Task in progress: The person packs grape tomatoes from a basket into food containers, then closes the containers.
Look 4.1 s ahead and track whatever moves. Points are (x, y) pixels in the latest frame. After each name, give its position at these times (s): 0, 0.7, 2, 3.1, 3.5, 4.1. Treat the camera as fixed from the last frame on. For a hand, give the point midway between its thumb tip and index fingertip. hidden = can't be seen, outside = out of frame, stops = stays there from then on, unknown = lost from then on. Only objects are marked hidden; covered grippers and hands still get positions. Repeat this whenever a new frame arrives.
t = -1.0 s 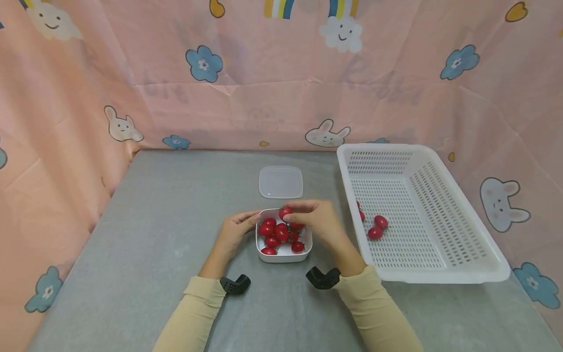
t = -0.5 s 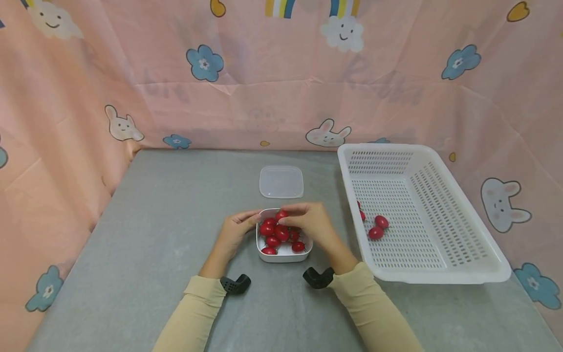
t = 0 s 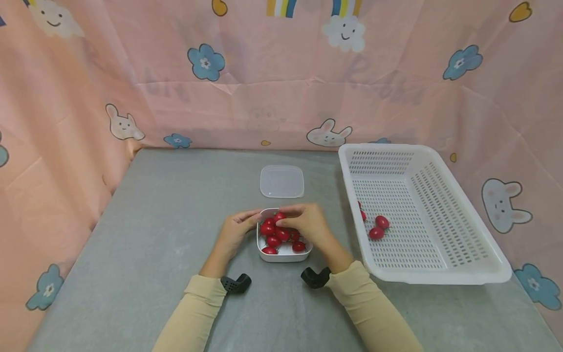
right hand: (285, 216) (287, 212) (371, 166) (367, 188) (365, 189) (362, 198)

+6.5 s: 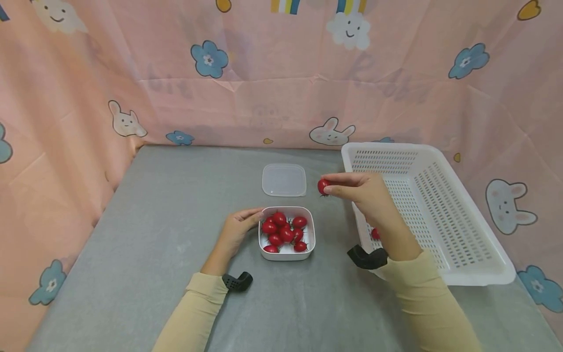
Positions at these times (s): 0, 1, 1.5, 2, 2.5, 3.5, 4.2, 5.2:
red grape tomato: (324, 187) (275, 224) (267, 233) (265, 237) stops
right hand: (331, 182) (281, 221) (273, 232) (271, 236) (276, 224) (370, 168) (372, 193) (366, 212)

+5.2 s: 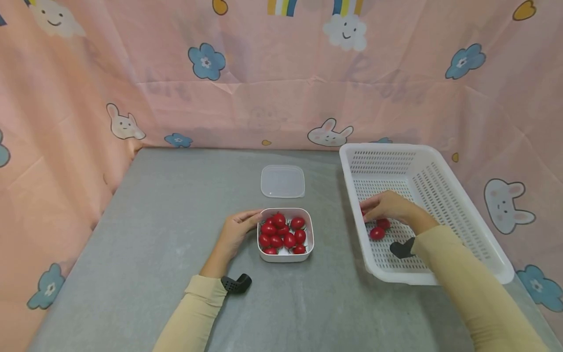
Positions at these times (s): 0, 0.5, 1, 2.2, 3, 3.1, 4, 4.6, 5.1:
red grape tomato: (363, 214) (363, 213) (371, 183) (315, 194) (291, 208) (289, 209) (279, 234) (278, 237) (278, 238)
right hand: (364, 213) (365, 213) (377, 180) (323, 189) (300, 203) (298, 204) (284, 231) (283, 234) (283, 236)

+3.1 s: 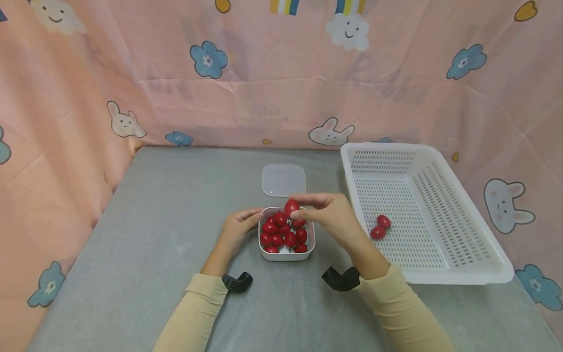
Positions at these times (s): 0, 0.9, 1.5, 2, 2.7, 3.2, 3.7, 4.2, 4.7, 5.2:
red grape tomato: (291, 208) (281, 233) (280, 236) (279, 237) (284, 243) stops
right hand: (300, 203) (286, 230) (284, 233) (284, 235) (301, 212) (340, 188) (368, 183) (376, 192) (386, 205) (385, 214)

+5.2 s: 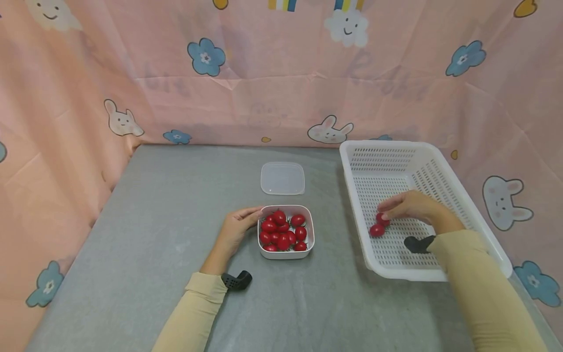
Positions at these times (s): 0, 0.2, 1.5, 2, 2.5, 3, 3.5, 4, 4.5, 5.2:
red grape tomato: (382, 219) (382, 218) (358, 184) (329, 191) (312, 196) (299, 204) (294, 215) (292, 220) (291, 222) (292, 225)
right hand: (384, 212) (384, 215) (365, 179) (336, 186) (320, 191) (306, 199) (300, 212) (296, 218) (296, 221) (301, 212)

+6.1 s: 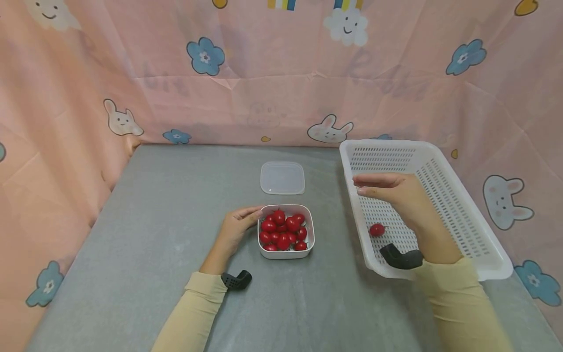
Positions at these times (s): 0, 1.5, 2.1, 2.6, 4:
red grape tomato: (376, 230) (376, 229) (375, 228) (373, 216) (306, 200)
right hand: (363, 183) (379, 223) (378, 227) (377, 213) (313, 197)

